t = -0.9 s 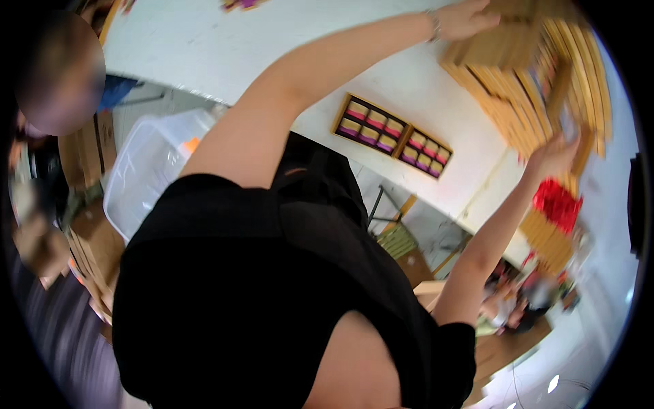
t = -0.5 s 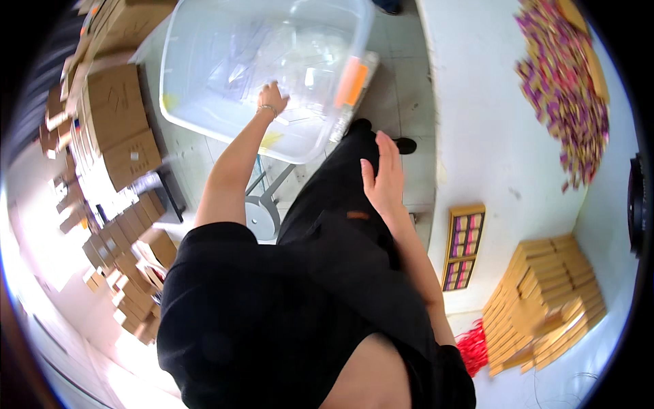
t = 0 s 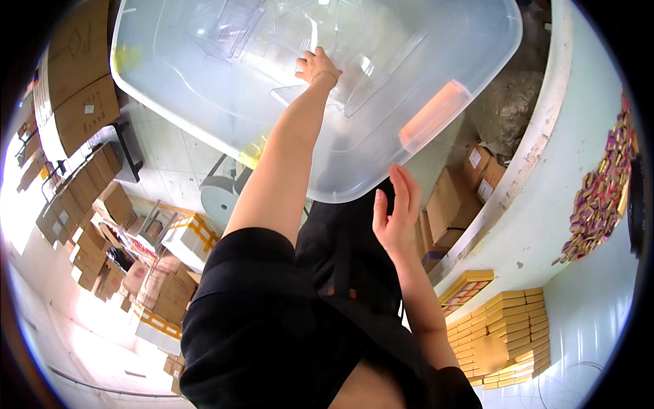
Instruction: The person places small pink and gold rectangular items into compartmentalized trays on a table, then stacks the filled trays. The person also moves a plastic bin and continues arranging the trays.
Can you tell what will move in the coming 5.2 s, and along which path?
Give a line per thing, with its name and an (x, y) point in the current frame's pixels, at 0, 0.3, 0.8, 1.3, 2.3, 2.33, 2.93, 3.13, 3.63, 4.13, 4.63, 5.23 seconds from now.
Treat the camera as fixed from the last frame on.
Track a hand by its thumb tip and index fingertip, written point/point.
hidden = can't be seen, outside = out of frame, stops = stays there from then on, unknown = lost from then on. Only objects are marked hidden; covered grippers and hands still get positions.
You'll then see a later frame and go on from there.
gold six-compartment tray: (471, 286) (471, 286) (471, 286) (471, 286) (471, 286) (471, 286) (471, 286) (473, 275) (469, 276) (467, 277) (471, 279) (448, 320)
clear rectangular plastic lid: hidden hidden (491, 264) (451, 320) (445, 303) (446, 304) (448, 312) (448, 312) (448, 312) (448, 312) (448, 312) hidden
clear rectangular plastic lid: hidden hidden (475, 114) (514, 221) (537, 209) (539, 210) (474, 278) (471, 267) (468, 268) (465, 269) (469, 269) (448, 316)
left hand: (338, 71)/(320, 55) (316, 71)/(315, 69) (432, 188)/(423, 194) (488, 229)/(493, 223) (520, 204)/(540, 201) (523, 207)/(540, 202) (506, 248)/(496, 236) (489, 248)/(481, 238) (482, 245)/(479, 233) (478, 251)/(482, 240) (478, 251)/(490, 230) (461, 321)/(471, 313)
right hand: (383, 190)/(394, 169) (388, 185)/(397, 163) (472, 313)/(484, 190) (428, 312)/(456, 326) (424, 297)/(454, 302) (424, 298)/(454, 304) (446, 285)/(484, 287) (447, 275)/(486, 276) (447, 274)/(483, 277) (448, 272)/(472, 273) (452, 277)/(484, 277) (439, 318)/(441, 310)

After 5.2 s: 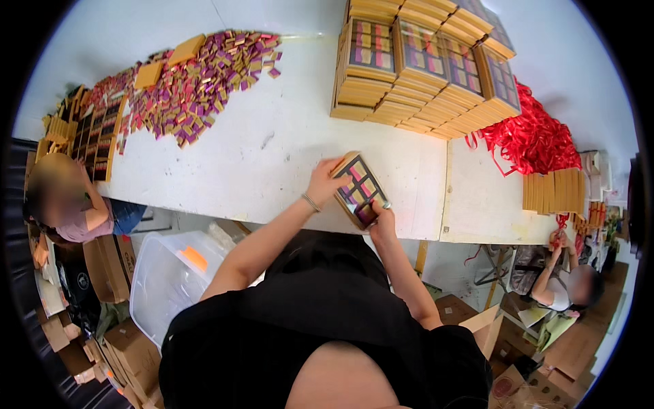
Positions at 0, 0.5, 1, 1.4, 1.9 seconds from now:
gold six-compartment tray: (361, 189) (373, 33) (464, 58) (500, 78) (477, 67)
gold six-compartment tray: (356, 195) (368, 46) (374, 43) (376, 40) (380, 50)
clear rectangular plastic lid: (362, 188) (371, 31) (462, 56) (501, 78) (478, 66)
left hand: (350, 176)/(347, 160) (371, 17)/(361, 11) (359, 38)/(348, 32) (364, 39)/(368, 40) (369, 34)/(351, 30)
right hand: (372, 197)/(372, 190) (369, 68)/(393, 49) (432, 95)/(453, 69) (473, 85)/(489, 72) (484, 79)/(492, 69)

